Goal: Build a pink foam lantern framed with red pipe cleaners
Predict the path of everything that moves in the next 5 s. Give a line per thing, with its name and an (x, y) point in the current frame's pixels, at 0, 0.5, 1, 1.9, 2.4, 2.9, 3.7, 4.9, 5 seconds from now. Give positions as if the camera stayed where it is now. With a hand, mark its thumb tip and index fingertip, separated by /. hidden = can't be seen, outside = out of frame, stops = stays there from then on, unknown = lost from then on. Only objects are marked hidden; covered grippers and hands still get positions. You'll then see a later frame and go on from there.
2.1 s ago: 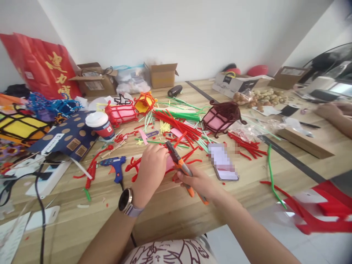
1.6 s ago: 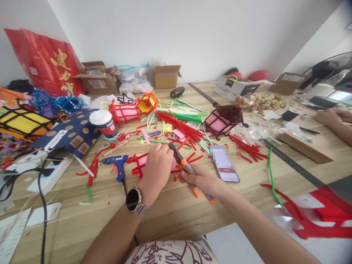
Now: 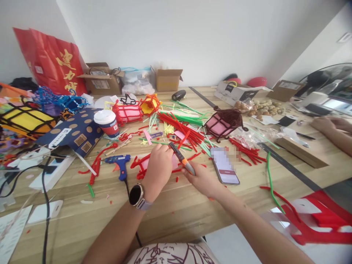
orange and gray pliers: (185, 161) (185, 160) (189, 162) (185, 160) (183, 159) (184, 159) (202, 153) (192, 145) (193, 145)
pink foam lantern with red pipe cleaner frame: (157, 163) (158, 163) (157, 165) (158, 163) (156, 162) (156, 162) (160, 152) (150, 157) (152, 155)
left hand: (170, 152)/(172, 159) (171, 151)/(172, 158) (173, 153)/(173, 160) (171, 151)/(172, 157) (167, 149)/(168, 156) (168, 147)/(168, 152) (154, 140)/(156, 142) (165, 160)/(161, 157) (165, 160)/(164, 159)
right hand: (183, 170)/(186, 174) (182, 169)/(184, 172) (182, 174)/(188, 176) (182, 166)/(187, 171) (174, 166)/(183, 172) (178, 168)/(182, 171) (186, 155)/(190, 153) (177, 147)/(183, 152) (177, 149)/(182, 153)

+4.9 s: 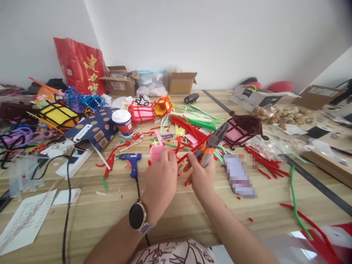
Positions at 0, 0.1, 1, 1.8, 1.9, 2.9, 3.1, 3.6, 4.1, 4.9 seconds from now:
orange and gray pliers: (206, 150) (207, 151) (207, 158) (220, 155) (223, 161) (207, 167) (206, 166) (203, 165) (202, 166) (200, 166)
pink foam lantern with red pipe cleaner frame: (162, 158) (164, 157) hidden (169, 166) (168, 162) stops
right hand: (189, 151)/(196, 157) (190, 152)/(195, 158) (205, 166)/(203, 159) (209, 162)/(206, 157) (213, 172)/(209, 167) (204, 177)/(207, 178) (202, 174)/(203, 175) (197, 174)/(201, 179) (196, 173)/(201, 180) (192, 175)/(199, 177)

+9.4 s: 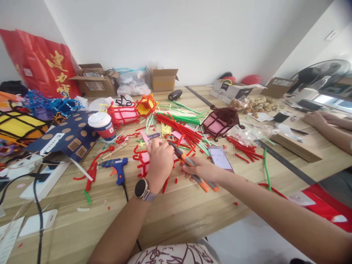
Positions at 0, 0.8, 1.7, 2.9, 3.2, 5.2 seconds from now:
left hand: (172, 150)/(173, 156) (169, 148)/(171, 156) (170, 146)/(171, 155) (168, 146)/(169, 149) (168, 146)/(171, 151) (168, 148)/(168, 155)
right hand: (180, 168)/(185, 172) (176, 168)/(180, 169) (177, 170)/(180, 166) (174, 168)/(179, 167) (180, 169)/(186, 170) unknown

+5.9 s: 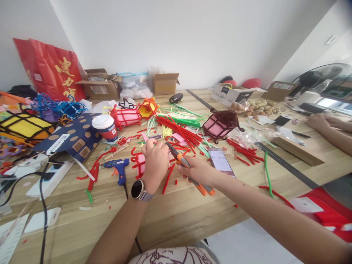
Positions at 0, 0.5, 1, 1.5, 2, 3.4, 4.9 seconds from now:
orange and gray pliers: (180, 158) (180, 157) (200, 144) (185, 148) (186, 146) (181, 149) (180, 151)
pink foam lantern with red pipe cleaner frame: (153, 159) (149, 161) (154, 157) (161, 157) (160, 157) (157, 148) (158, 147)
left hand: (168, 149)/(168, 156) (160, 148)/(164, 155) (158, 140)/(160, 142) (164, 144)/(166, 145) (168, 151)/(167, 152) (168, 143)/(169, 147) (169, 144)/(169, 149)
right hand: (177, 169)/(181, 169) (178, 168)/(180, 168) (191, 149)/(193, 149) (173, 146)/(181, 148) (176, 145)/(181, 146) (181, 163)/(181, 157) (178, 161)/(181, 160)

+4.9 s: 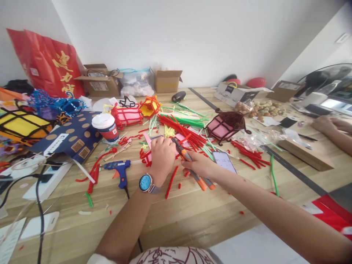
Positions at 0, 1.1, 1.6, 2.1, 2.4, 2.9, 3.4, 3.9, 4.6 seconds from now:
orange and gray pliers: (184, 154) (189, 152) (186, 162) (184, 156) (185, 160) (186, 162) (187, 157) (190, 161) (190, 161)
pink foam lantern with red pipe cleaner frame: (162, 150) (165, 153) (165, 153) (165, 153) (163, 156) (165, 157) stops
left hand: (172, 146)/(172, 151) (208, 179)/(198, 184) (202, 166)/(195, 166) unknown
right hand: (182, 165)/(186, 164) (181, 158)/(186, 159) (176, 165)/(180, 172) (173, 162)/(173, 162) (176, 165)/(182, 168) (178, 169)/(184, 172) (181, 163)/(188, 164) (182, 165)/(185, 169) (182, 164)/(185, 170)

